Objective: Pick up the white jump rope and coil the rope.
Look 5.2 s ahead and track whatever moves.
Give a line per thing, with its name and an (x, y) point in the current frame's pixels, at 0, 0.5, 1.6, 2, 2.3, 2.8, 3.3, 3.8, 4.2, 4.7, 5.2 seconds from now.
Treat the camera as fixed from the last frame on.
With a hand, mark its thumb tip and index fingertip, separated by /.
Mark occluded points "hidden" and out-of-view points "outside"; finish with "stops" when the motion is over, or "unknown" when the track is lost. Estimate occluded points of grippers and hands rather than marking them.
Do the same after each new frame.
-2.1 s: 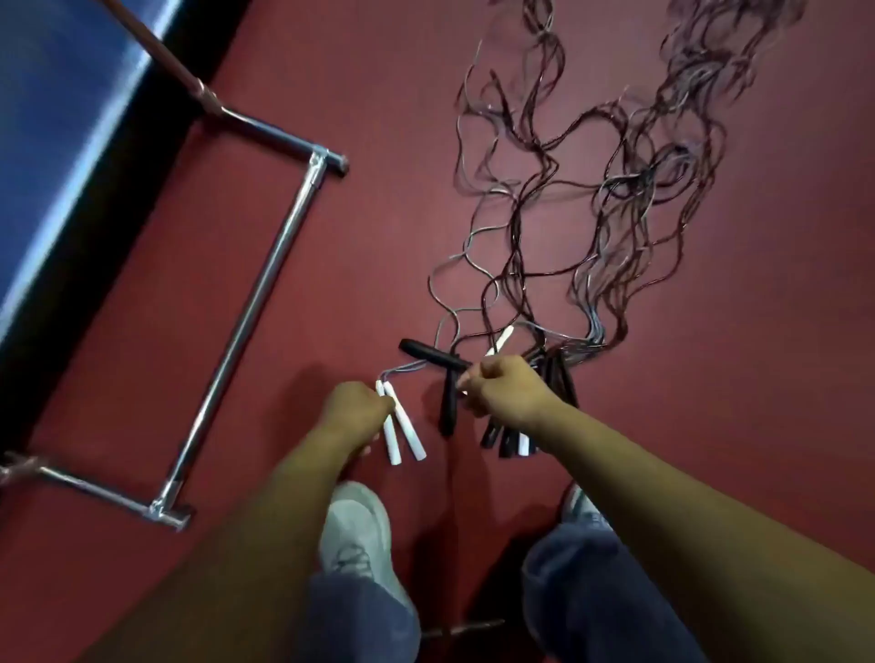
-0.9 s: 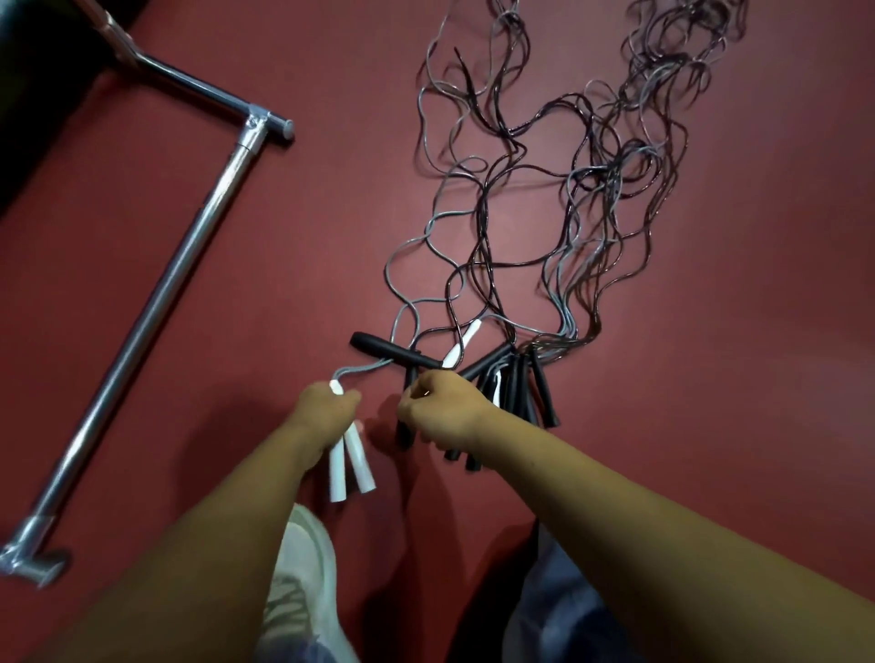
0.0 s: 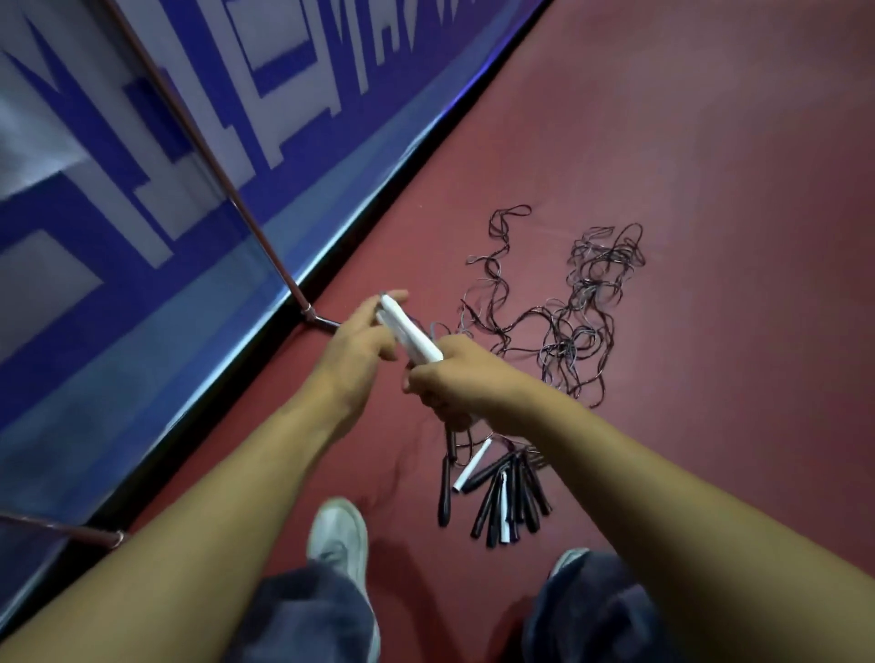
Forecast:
white-handled jump rope with gray cord: (418, 343) (436, 331) (472, 346) (477, 366) (466, 415) (494, 359) (484, 363) (510, 325) (483, 354) (462, 418) (515, 352)
left hand: (395, 354)/(411, 306) (414, 363)/(423, 377) (447, 386)/(415, 396) (452, 374)/(447, 375) (446, 359)/(450, 348) (451, 356)/(439, 349) (470, 362)/(483, 374) (451, 380)/(429, 390) (473, 368)/(464, 375) (459, 382)/(459, 370) (481, 411)/(472, 421)
right hand: (413, 385)/(417, 381) (420, 346)/(415, 355) (458, 375)/(463, 363) (473, 413)/(485, 395) (475, 445)/(498, 433) (455, 384)/(478, 392) (447, 387)/(487, 390) (490, 326)/(464, 325) (466, 331)/(486, 379) (447, 452)/(484, 446) (507, 383)/(528, 383)

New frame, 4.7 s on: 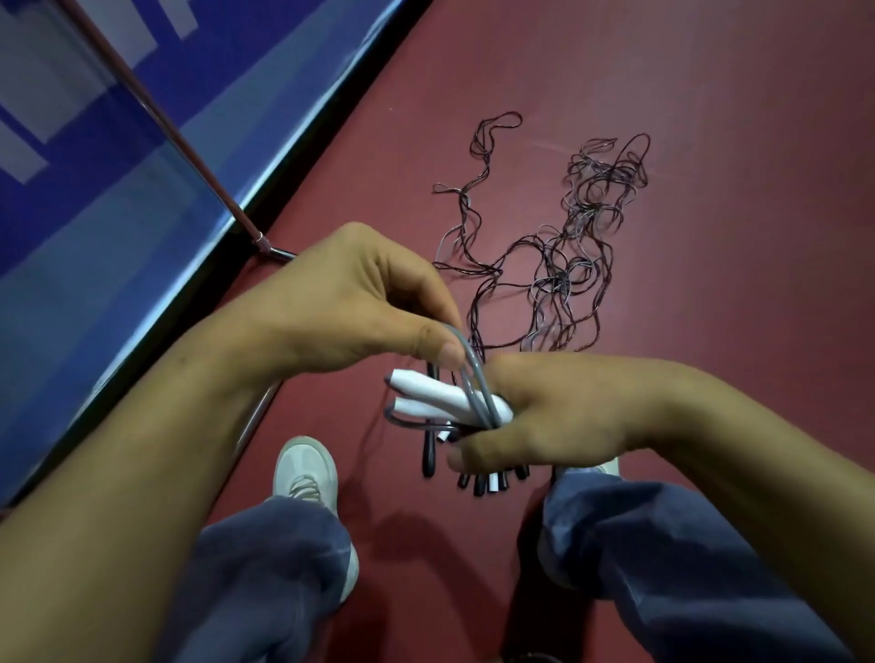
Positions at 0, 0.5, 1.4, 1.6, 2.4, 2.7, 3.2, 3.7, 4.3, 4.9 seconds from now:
white-handled jump rope with gray cord: (465, 406) (533, 304) (520, 310) (557, 271) (534, 294) (538, 279) (532, 299) (528, 295) (541, 274) (574, 234)
left hand: (461, 356)/(461, 338) (486, 386)/(475, 402) (491, 350)/(472, 406) (514, 388)/(486, 429) (473, 414)/(417, 430) (472, 419)/(413, 436) (505, 447)/(422, 451) (478, 428)/(403, 444) (440, 421)/(383, 443) (491, 449)/(449, 468)
right hand: (444, 453)/(494, 439) (519, 346)/(550, 348) (507, 366)/(554, 368) (547, 308)/(581, 327) (516, 328)/(528, 307) (506, 302)/(515, 301) (513, 329)/(519, 333) (513, 315)/(518, 331) (521, 307)/(513, 297) (533, 257)/(530, 272)

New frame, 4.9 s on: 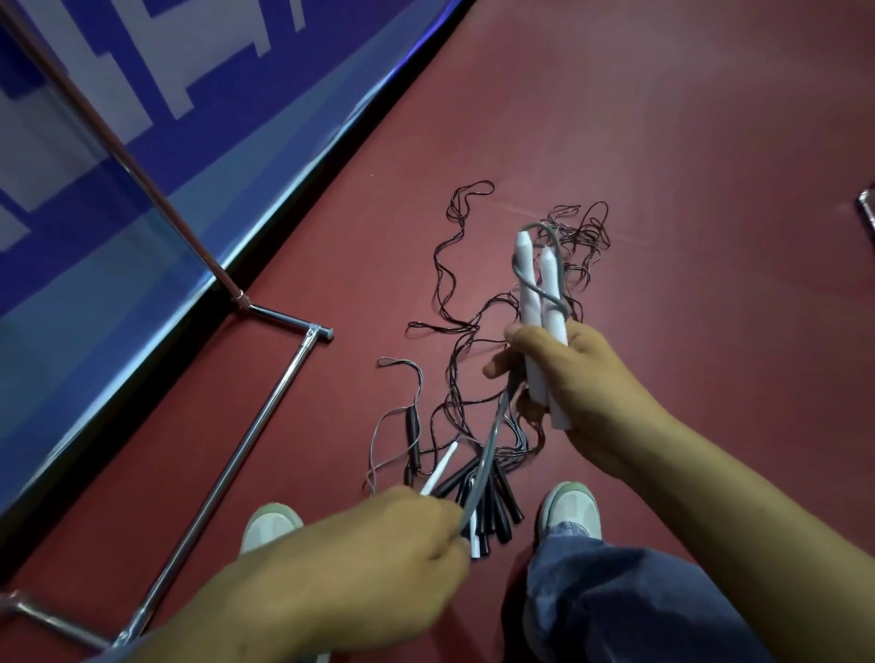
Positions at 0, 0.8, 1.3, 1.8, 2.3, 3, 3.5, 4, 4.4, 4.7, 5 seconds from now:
white-handled jump rope with gray cord: (541, 314) (520, 361) (499, 443) (490, 423) (487, 434) (497, 338) (533, 341) (413, 489) (455, 437) (487, 392) (473, 434)
left hand: (469, 527)/(427, 548) (348, 375)/(357, 408) (450, 479)/(511, 387) (457, 368)/(466, 389) (391, 371)/(386, 374) (467, 424)/(475, 441) (462, 453)/(429, 483) (416, 423)/(409, 415) (412, 442)/(418, 454) (466, 437)/(443, 486) (462, 479)/(440, 505)
right hand: (505, 332)/(503, 346) (503, 410)/(497, 349) (510, 510)/(462, 423) (515, 483)/(463, 449) (485, 492)/(506, 478) (471, 355)/(458, 362) (498, 348)/(501, 356) (390, 478)/(478, 510) (441, 474)/(440, 439) (478, 434)/(470, 417) (483, 454)/(491, 446)

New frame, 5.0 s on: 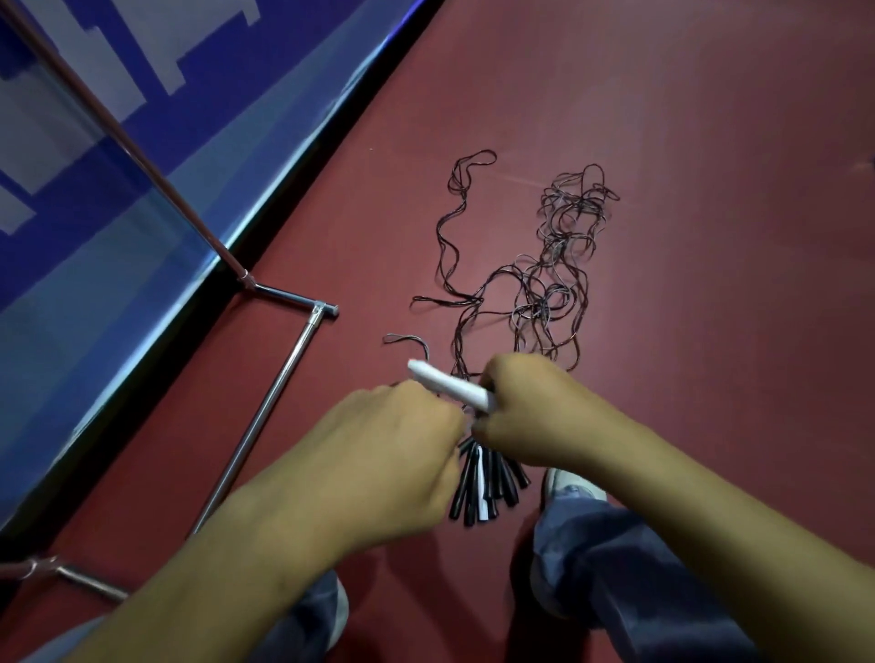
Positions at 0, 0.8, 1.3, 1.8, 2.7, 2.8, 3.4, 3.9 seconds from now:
white-handled jump rope with gray cord: (472, 395) (509, 349) (464, 396) (475, 439) (442, 492) (442, 481) (482, 370) (426, 498)
left hand: (461, 435)/(440, 458) (456, 436)/(415, 463) (438, 394)/(417, 419) (447, 419)/(431, 424) (460, 459)/(421, 420) (446, 452)/(413, 418) (448, 434)/(420, 454) (445, 466)/(415, 425)
right hand: (483, 416)/(491, 408) (503, 380)/(520, 350) (451, 437)/(454, 384) (494, 447)/(487, 434) (451, 499)/(444, 462) (447, 513)/(445, 452) (480, 407)/(474, 368) (439, 511)/(450, 480)

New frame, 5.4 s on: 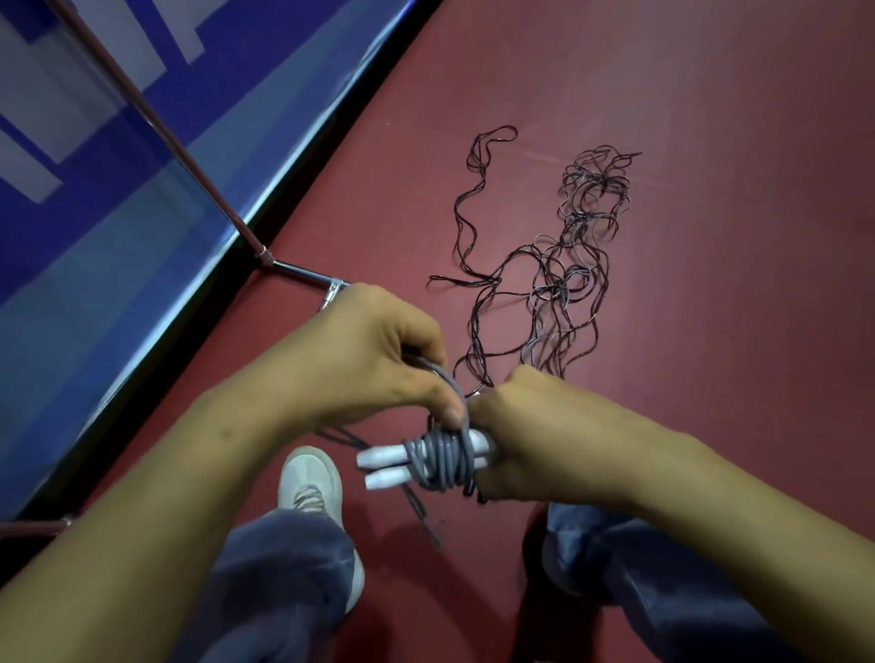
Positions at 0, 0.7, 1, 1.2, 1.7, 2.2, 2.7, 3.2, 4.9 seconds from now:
white-handled jump rope with gray cord: (442, 459) (496, 363) (460, 430) (480, 372) (465, 431) (497, 303) (480, 380) (450, 460) (504, 360)
left hand: (464, 410)/(443, 391) (469, 384)/(442, 394) (454, 368)/(443, 370) (430, 383)/(440, 403) (450, 403)/(425, 397) (445, 341)/(453, 375) (446, 369)/(428, 378) (463, 378)/(444, 389) (437, 286)/(432, 288)
right hand: (477, 461)/(497, 447) (526, 387)/(526, 363) (498, 452)/(499, 433) (511, 412)/(501, 397) (503, 436)/(467, 410) (508, 364)/(482, 311) (505, 412)/(474, 366) (469, 514)/(417, 438) (431, 321)/(424, 327)

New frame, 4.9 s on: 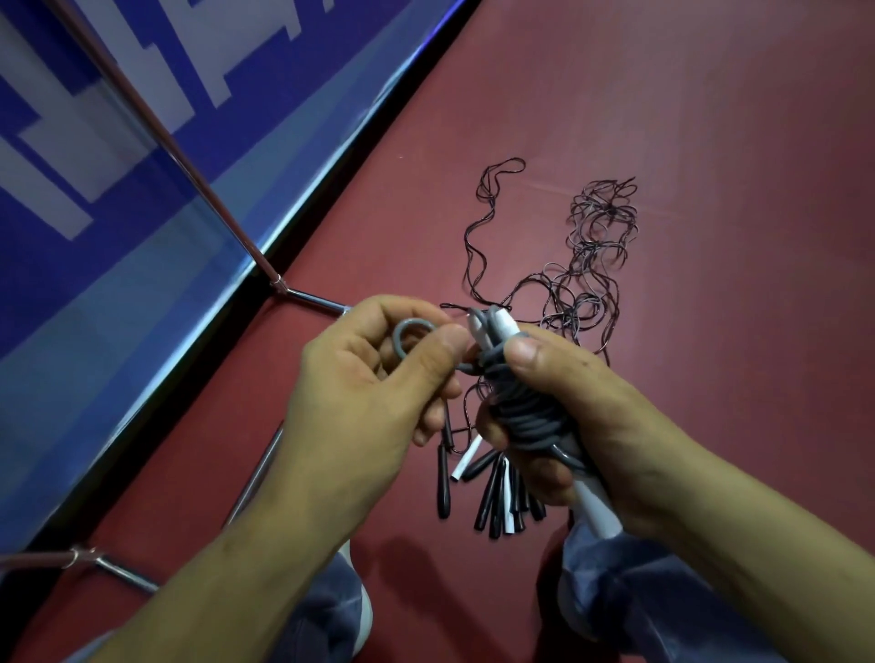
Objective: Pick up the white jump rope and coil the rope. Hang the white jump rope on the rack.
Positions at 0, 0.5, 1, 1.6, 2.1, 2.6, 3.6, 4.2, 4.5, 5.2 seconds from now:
white-handled jump rope with gray cord: (526, 403) (520, 406) (529, 393) (525, 396) (529, 410) (523, 437) (531, 438) (552, 433) (553, 445) (511, 427)
left hand: (463, 335)/(457, 335) (465, 320)/(455, 311) (432, 353)/(458, 284) (448, 359)/(472, 287) (453, 379)/(466, 348) (453, 400)/(452, 379) (484, 392)/(494, 361) (514, 370)/(486, 369) (497, 365)/(512, 372) (459, 309)/(475, 318)
right hand: (452, 362)/(444, 364) (472, 338)/(433, 356) (489, 320)/(464, 356) (501, 331)/(487, 371) (487, 354)/(475, 372) (460, 403)/(488, 417) (484, 379)/(488, 421) (506, 366)/(489, 413) (500, 388)/(501, 417) (479, 338)/(451, 409)

